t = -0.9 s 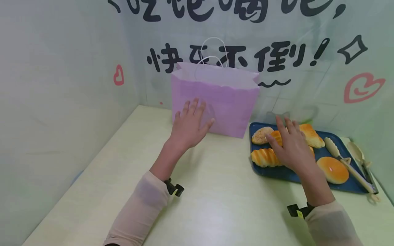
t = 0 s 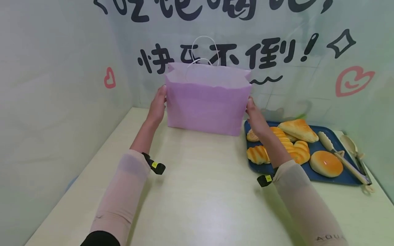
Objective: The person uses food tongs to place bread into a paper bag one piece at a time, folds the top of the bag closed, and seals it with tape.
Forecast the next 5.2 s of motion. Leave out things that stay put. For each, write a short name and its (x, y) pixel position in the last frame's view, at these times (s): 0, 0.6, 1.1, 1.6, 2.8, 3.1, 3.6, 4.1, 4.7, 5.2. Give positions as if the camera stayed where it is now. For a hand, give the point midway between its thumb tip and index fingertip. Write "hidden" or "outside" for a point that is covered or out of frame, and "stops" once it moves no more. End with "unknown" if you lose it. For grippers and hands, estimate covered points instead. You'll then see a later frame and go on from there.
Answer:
pink paper bag: (207, 100) (203, 110) (197, 125) (197, 133) stops
cream-tipped food tongs: (347, 156) (347, 156) (347, 156) (347, 156) (347, 156) (346, 151) (346, 151) (346, 151) (355, 142) (341, 131)
left hand: (164, 86) (159, 98) (151, 110) (148, 115) (157, 97) (157, 98) stops
right hand: (244, 98) (241, 107) (241, 126) (243, 137) (345, 146) (345, 152) (343, 157) (342, 160) (347, 152) (337, 138)

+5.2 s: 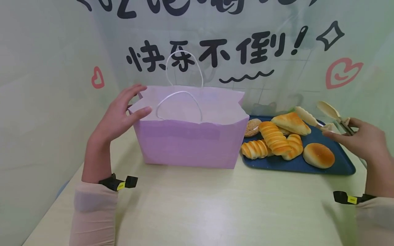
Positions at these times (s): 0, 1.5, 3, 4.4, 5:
cream-tipped food tongs: (331, 124) (312, 130) (295, 103) (244, 111) (270, 105)
triangular bread: (291, 123) (292, 124) (269, 83) hidden hidden
right hand: (328, 131) (310, 133) (300, 113) (253, 117) (275, 114)

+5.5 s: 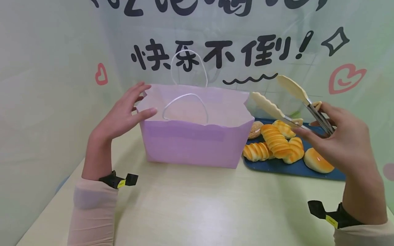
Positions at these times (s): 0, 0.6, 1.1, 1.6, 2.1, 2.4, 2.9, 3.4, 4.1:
cream-tipped food tongs: (297, 113) (295, 126) (287, 135) (286, 137) (289, 136) (289, 132) (291, 122) (298, 103) (264, 89)
long ridged bread roll: (276, 141) (276, 141) (276, 141) (276, 143) (277, 141) (277, 137) (275, 124) (279, 106) (241, 84)
right hand: (294, 123) (291, 136) (286, 144) (286, 147) (289, 144) (288, 140) (290, 128) (298, 113) (266, 101)

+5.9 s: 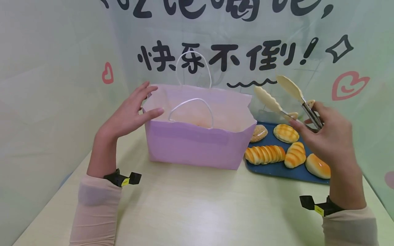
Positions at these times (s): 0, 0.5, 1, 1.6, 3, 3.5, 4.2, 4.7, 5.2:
cream-tipped food tongs: (293, 107) (286, 123) (278, 133) (276, 138) (273, 138) (284, 124) (289, 103) (257, 108) (238, 113)
sugar-coated cream bun: (259, 133) (259, 133) (259, 133) (259, 133) (259, 133) (263, 112) (261, 80) (225, 87) (206, 95)
right hand: (291, 118) (282, 130) (275, 138) (275, 140) (272, 141) (283, 130) (287, 113) (257, 119) (240, 122)

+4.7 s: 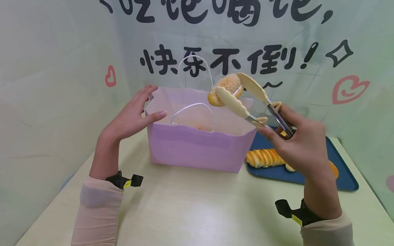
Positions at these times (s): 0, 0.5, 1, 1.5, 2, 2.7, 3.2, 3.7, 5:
cream-tipped food tongs: (259, 111) (240, 115) (250, 111) (288, 107) (299, 115) (298, 131) (298, 140) (298, 140) (299, 110)
sugar-coated cream bun: (227, 90) (208, 98) hidden hidden hidden hidden hidden hidden hidden
crosshatched oval bun: (287, 136) (287, 136) (287, 136) (287, 136) (287, 136) (287, 136) (287, 136) (287, 137) (278, 94)
right hand: (258, 122) (241, 125) (253, 120) (285, 119) (295, 126) (295, 138) (296, 143) (296, 145) (298, 120)

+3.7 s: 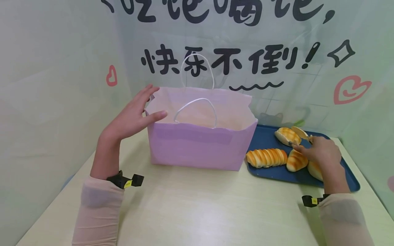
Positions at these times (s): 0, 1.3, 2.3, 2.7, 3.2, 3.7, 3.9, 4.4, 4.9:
cream-tipped food tongs: (299, 140) (300, 111) (242, 111) (231, 111) (250, 104) (275, 120) (295, 130) (314, 146) (298, 160)
crosshatched oval bun: (288, 137) (279, 94) (216, 92) (205, 95) hidden hidden hidden hidden hidden
right hand: (297, 145) (299, 121) (243, 121) (233, 121) (252, 114) (279, 132) (299, 139) (318, 147) (296, 160)

